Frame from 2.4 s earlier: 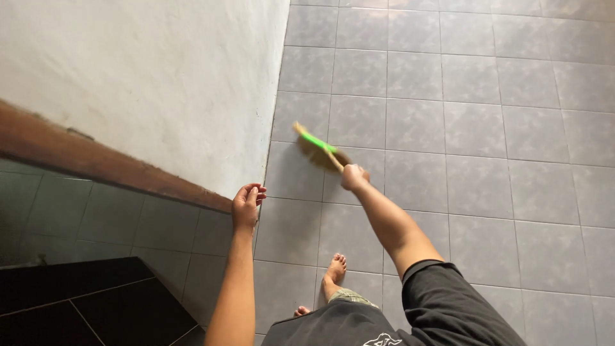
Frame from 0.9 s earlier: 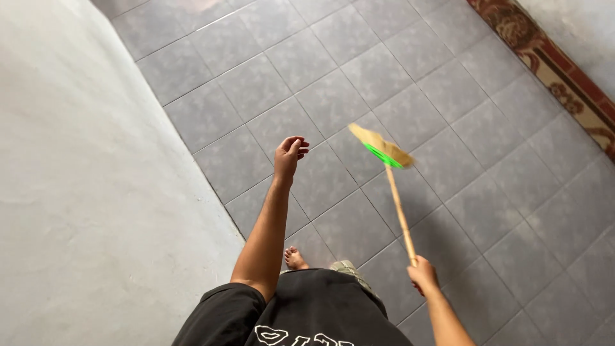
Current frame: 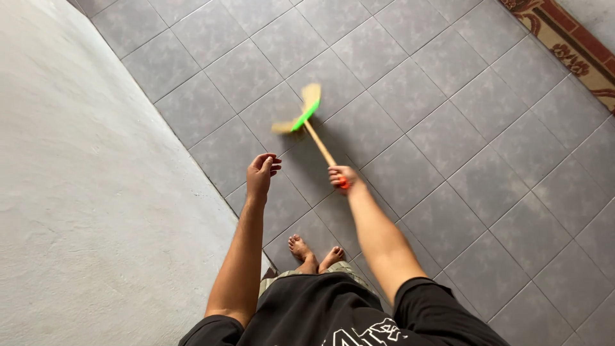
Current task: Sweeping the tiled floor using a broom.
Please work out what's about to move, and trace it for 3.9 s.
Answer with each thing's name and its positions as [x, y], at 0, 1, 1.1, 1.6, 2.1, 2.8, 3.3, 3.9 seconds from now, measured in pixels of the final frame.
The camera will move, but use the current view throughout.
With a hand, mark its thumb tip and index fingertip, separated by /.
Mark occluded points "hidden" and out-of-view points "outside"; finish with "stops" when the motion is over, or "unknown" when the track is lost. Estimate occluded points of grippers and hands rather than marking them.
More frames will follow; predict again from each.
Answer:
straw broom with green head and bamboo handle: [309, 128] [385, 171] [350, 142] [435, 106] [472, 228] [388, 87] [523, 252] [364, 137]
left hand: [270, 158]/[276, 156] [321, 123]/[325, 124] [316, 123]/[321, 123] [334, 112]/[340, 113] [353, 116]/[358, 117] [343, 111]/[349, 112] [366, 132]/[371, 132] [358, 139]/[363, 139]
right hand: [329, 166]/[334, 169] [344, 195]/[345, 198] [335, 177]/[339, 178] [425, 192]/[428, 196] [428, 230]/[431, 236] [404, 176]/[402, 175] [479, 256]/[487, 257] [386, 191]/[387, 192]

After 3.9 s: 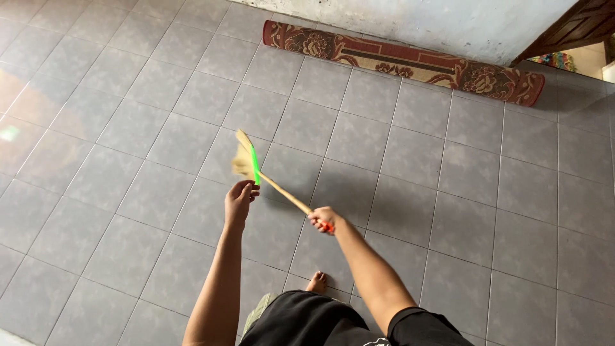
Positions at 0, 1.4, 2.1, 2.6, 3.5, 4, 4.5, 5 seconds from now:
straw broom with green head and bamboo handle: [268, 180] [265, 117] [398, 153] [280, 83] [324, 93] [331, 47] [445, 109] [281, 49]
left hand: [249, 185]/[254, 182] [239, 115]/[246, 114] [254, 87]/[260, 88] [268, 69]/[273, 70] [255, 62]/[261, 64] [259, 55]/[264, 56] [280, 50]/[285, 50] [268, 46]/[273, 47]
right hand: [309, 216]/[311, 217] [307, 170]/[308, 170] [363, 180]/[366, 184] [322, 125]/[322, 127] [308, 130]/[307, 133] [348, 111]/[350, 115] [421, 134]/[422, 136] [308, 85]/[309, 87]

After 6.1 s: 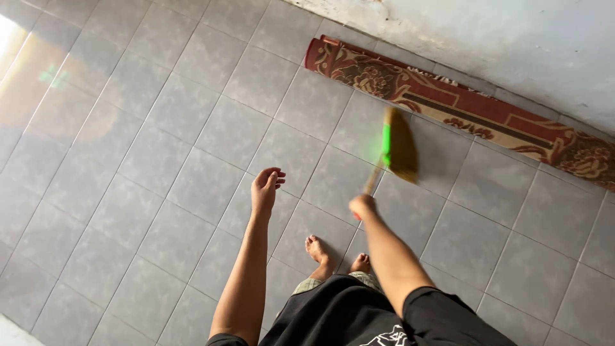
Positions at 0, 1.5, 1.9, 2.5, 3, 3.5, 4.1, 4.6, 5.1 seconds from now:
straw broom with green head and bamboo handle: [383, 161] [277, 117] [292, 87] [285, 122] [257, 70] [312, 77] [248, 55] [329, 62] [228, 75]
left hand: [275, 172]/[280, 170] [233, 148]/[238, 145] [246, 137]/[250, 134] [244, 126]/[248, 123] [224, 127]/[228, 122] [222, 113]/[226, 110] [238, 113]/[242, 110] [243, 86]/[246, 83] [213, 116]/[216, 112]
right hand: [355, 205]/[355, 209] [275, 143]/[282, 140] [342, 129]/[349, 131] [295, 138]/[304, 139] [313, 86]/[313, 90] [317, 104]/[323, 103] [300, 70]/[300, 74] [310, 69]/[314, 69] [278, 78]/[275, 85]

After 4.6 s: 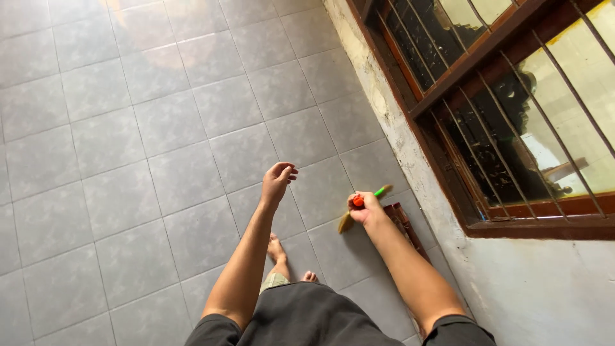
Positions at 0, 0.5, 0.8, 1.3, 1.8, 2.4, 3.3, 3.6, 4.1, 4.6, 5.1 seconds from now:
straw broom with green head and bamboo handle: [371, 199] [290, 138] [344, 153] [390, 209] [300, 104] [392, 198] [348, 103] [381, 163] [356, 153] [340, 117] [330, 209]
left hand: [289, 167]/[294, 166] [245, 169]/[250, 167] [275, 155]/[280, 155] [282, 143]/[288, 143] [279, 137]/[283, 136] [329, 127]/[333, 127] [282, 138]/[286, 138] [302, 126]/[306, 126] [279, 136]/[284, 136] [279, 144]/[283, 144] [267, 141]/[272, 140]
right hand: [353, 189]/[356, 192] [324, 174]/[317, 177] [383, 198]/[371, 199] [363, 191]/[363, 194] [343, 145]/[335, 145] [400, 163]/[398, 163] [377, 144]/[369, 145] [406, 161]/[398, 163] [346, 138]/[346, 138] [356, 161]/[352, 161] [322, 171]/[322, 172]

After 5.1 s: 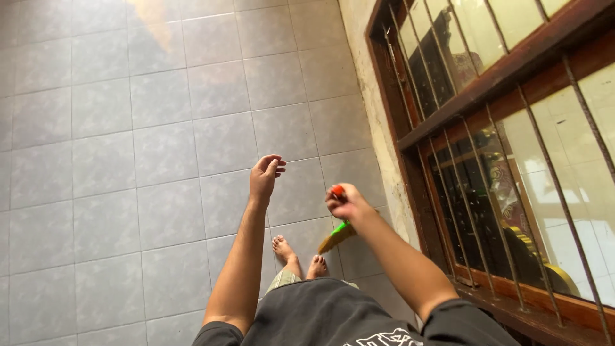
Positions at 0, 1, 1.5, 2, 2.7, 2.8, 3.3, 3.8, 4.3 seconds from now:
straw broom with green head and bamboo handle: [342, 228] [373, 211] [355, 207] [330, 176] [146, 307] outside outside [187, 308] outside
left hand: [275, 159]/[280, 157] [244, 216]/[251, 212] [251, 302]/[257, 296] outside/[220, 342] outside outside outside outside outside
right hand: [334, 186]/[334, 187] [385, 220]/[387, 223] [360, 217]/[359, 215] [339, 226]/[340, 228] [239, 310]/[242, 306] [230, 331]/[232, 327] outside [229, 277]/[234, 275] outside

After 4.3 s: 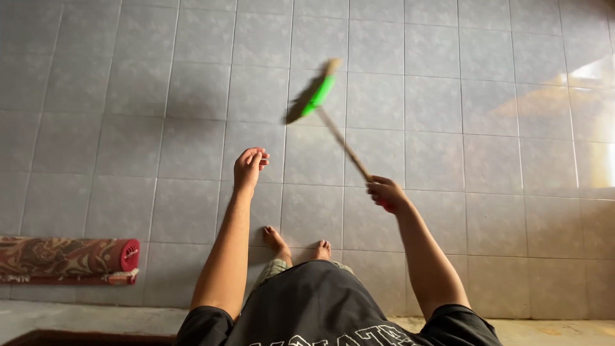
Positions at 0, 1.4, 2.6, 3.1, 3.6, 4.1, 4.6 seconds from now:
straw broom with green head and bamboo handle: [328, 121] [286, 154] [391, 159] [207, 169] [355, 162] [295, 137] [197, 184]
left hand: [259, 152]/[265, 152] [243, 177]/[255, 173] [231, 158]/[245, 156] [215, 172]/[227, 167] [256, 144]/[267, 140] [223, 155]/[233, 150] [157, 173]/[171, 166]
right hand: [368, 183]/[365, 178] [346, 205]/[341, 196] [375, 201]/[379, 207] [269, 189]/[267, 188] [391, 195]/[391, 199] [336, 191]/[337, 190] [233, 193]/[237, 198]

